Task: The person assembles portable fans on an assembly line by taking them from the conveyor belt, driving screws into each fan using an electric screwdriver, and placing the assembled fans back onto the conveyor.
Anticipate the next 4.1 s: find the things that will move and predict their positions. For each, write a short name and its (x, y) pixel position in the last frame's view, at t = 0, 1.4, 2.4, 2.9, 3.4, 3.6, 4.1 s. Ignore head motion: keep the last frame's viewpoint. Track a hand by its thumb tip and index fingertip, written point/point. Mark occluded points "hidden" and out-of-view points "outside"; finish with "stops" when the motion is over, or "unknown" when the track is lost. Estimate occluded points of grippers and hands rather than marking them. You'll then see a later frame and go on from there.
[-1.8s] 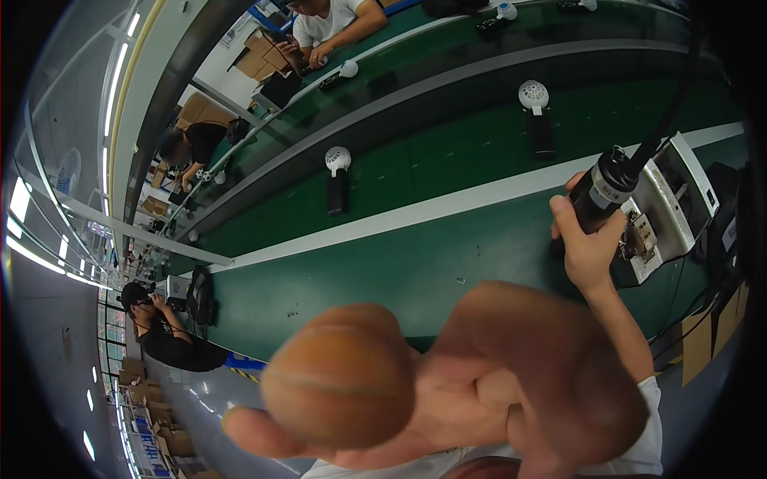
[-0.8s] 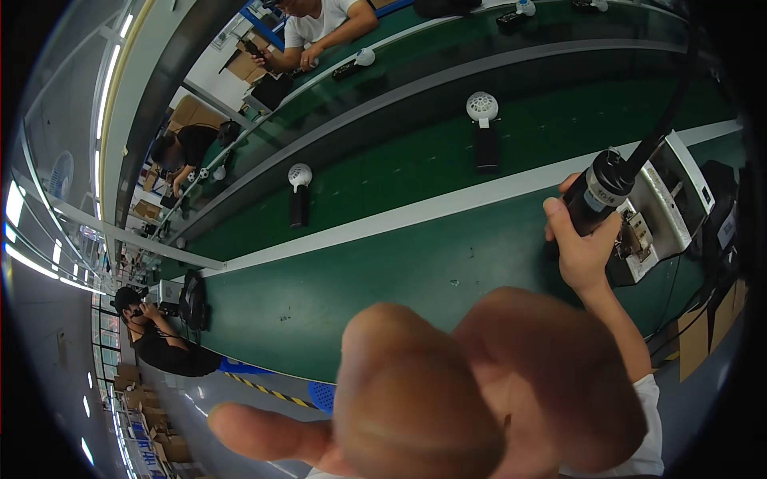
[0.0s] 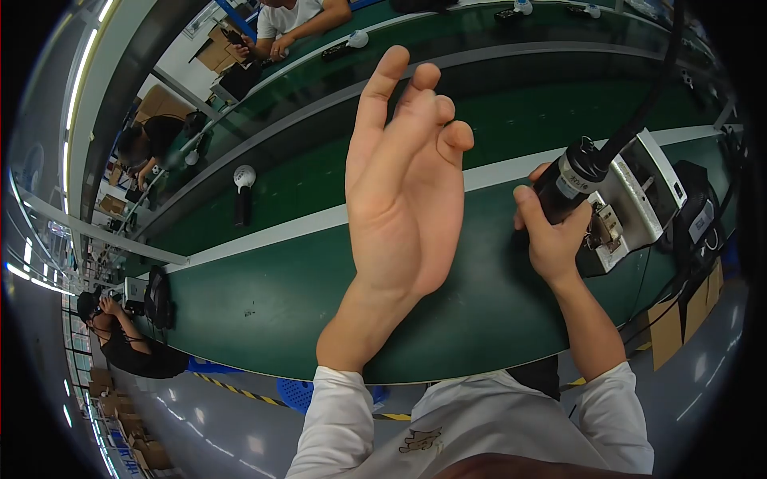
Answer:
black electric screwdriver: (564, 186) (579, 180) (584, 183) (593, 184) (595, 176) (588, 172) (681, 205)
white fan with black handle: (475, 112) (475, 112) (475, 112) (475, 112) (343, 157) (407, 132) (542, 209)
left hand: (399, 102)/(405, 54) (470, 329)/(468, 316) (431, 328)/(435, 324) (404, 398)/(413, 397) (322, 160)/(302, 161) (339, 130)/(351, 135) (551, 197)/(555, 207)
right hand: (519, 189)/(530, 179) (547, 173)/(552, 164) (551, 185)/(561, 174) (567, 178)/(571, 169) (564, 178)/(570, 171) (561, 180)/(571, 164) (706, 185)/(698, 150)

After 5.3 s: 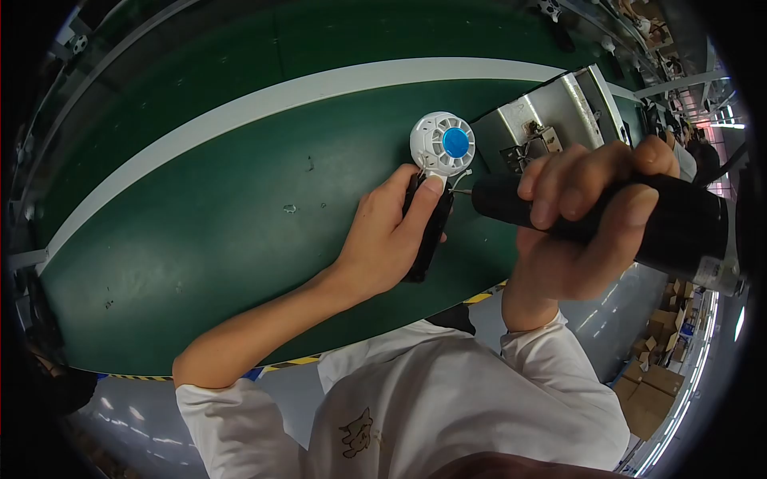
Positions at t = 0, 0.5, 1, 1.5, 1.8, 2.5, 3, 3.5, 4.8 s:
black electric screwdriver: (611, 218) (600, 238) (666, 167) (653, 187) (631, 239) (592, 250) (547, 177) (534, 92) (693, 189)
white fan with black handle: (434, 186) (439, 196) (445, 193) (445, 194) (443, 197) (435, 200) (272, 49) (221, 14) (144, 71)
soccer-ball patterned fan: (554, 19) (554, 19) (554, 19) (554, 19) (554, 19) (554, 19) (554, 19) (554, 19) (456, 138)
left hand: (437, 178)/(439, 192) (441, 187)/(434, 206) (440, 191)/(432, 201) (448, 201)/(429, 196) (449, 203)/(431, 199) (439, 210)/(425, 203) (283, 59)/(276, 69) (246, 8)/outside (436, 132)/(437, 143)
right hand: (658, 212)/(640, 125) (556, 210)/(564, 175) (655, 111)/(661, 106) (675, 140)/(661, 117) (698, 236)/(690, 157) (525, 224)/(556, 197) (538, 142)/(545, 103) (486, 95)/(494, 80) (724, 157)/(718, 134)

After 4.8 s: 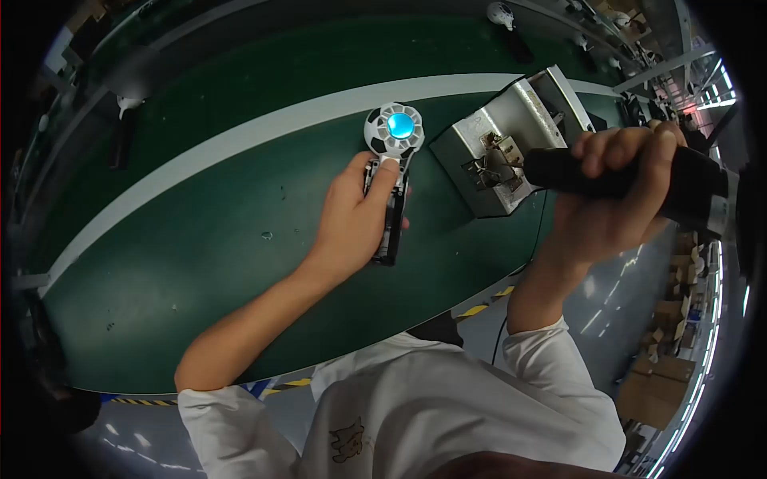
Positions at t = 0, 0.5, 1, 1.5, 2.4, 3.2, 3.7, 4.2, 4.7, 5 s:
black electric screwdriver: (635, 180) (577, 162) (530, 138) (533, 139) (559, 132) (497, 142) (495, 128) (524, 121) (526, 129) (541, 122)
soccer-ball patterned fan: (389, 171) (416, 184) (423, 169) (436, 161) (414, 164) (409, 168) (410, 169) (310, 65) (258, 39) (193, 59)
left hand: (393, 161)/(398, 169) (416, 177)/(413, 186) (420, 162)/(419, 173) (434, 156)/(432, 165) (411, 161)/(413, 171) (407, 170)/(401, 172) (410, 173)/(405, 171) (323, 53)/(306, 59) (279, 48)/(250, 25) (317, 45)/(305, 18)
right hand: (666, 142)/(660, 120) (577, 114)/(575, 110) (526, 107)/(518, 98) (516, 105)/(520, 114) (552, 91)/(558, 92) (525, 109)/(505, 81) (437, 103)/(461, 100) (468, 105)/(489, 94) (483, 118)/(494, 104) (499, 118)/(512, 103)

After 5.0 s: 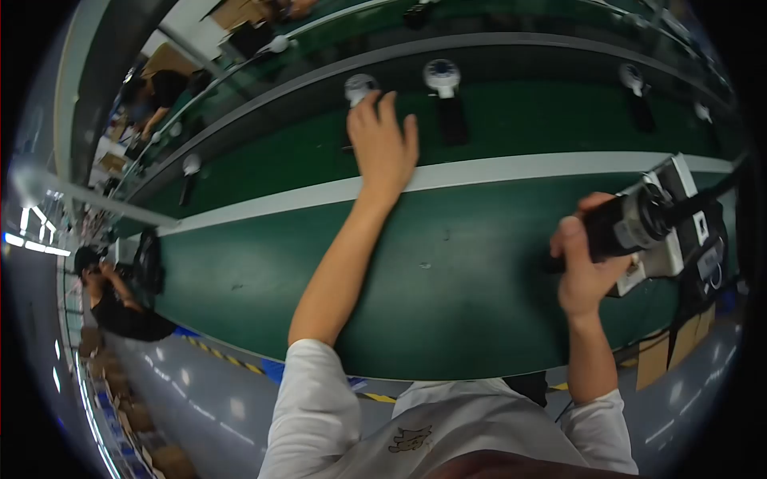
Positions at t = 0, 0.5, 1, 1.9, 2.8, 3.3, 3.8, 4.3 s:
black electric screwdriver: (611, 228) (635, 219) (648, 214) (623, 233) (694, 184) (669, 169) (671, 162) (666, 159)
white fan with black handle: (636, 93) (636, 93) (636, 93) (579, 115) (593, 196) (591, 194) (599, 186) (596, 187)
left hand: (408, 120)/(391, 94) (443, 112)/(434, 90) (587, 116)/(583, 112) (572, 109)/(567, 109) (588, 193)/(587, 201) (588, 192)/(582, 202) (595, 185)/(591, 193) (591, 187)/(589, 193)
right hand: (562, 221)/(582, 200) (588, 216)/(607, 199) (631, 223)/(648, 204) (594, 239)/(612, 221) (679, 158)/(680, 161) (650, 145)/(656, 140) (658, 139)/(661, 133) (637, 144)/(644, 144)

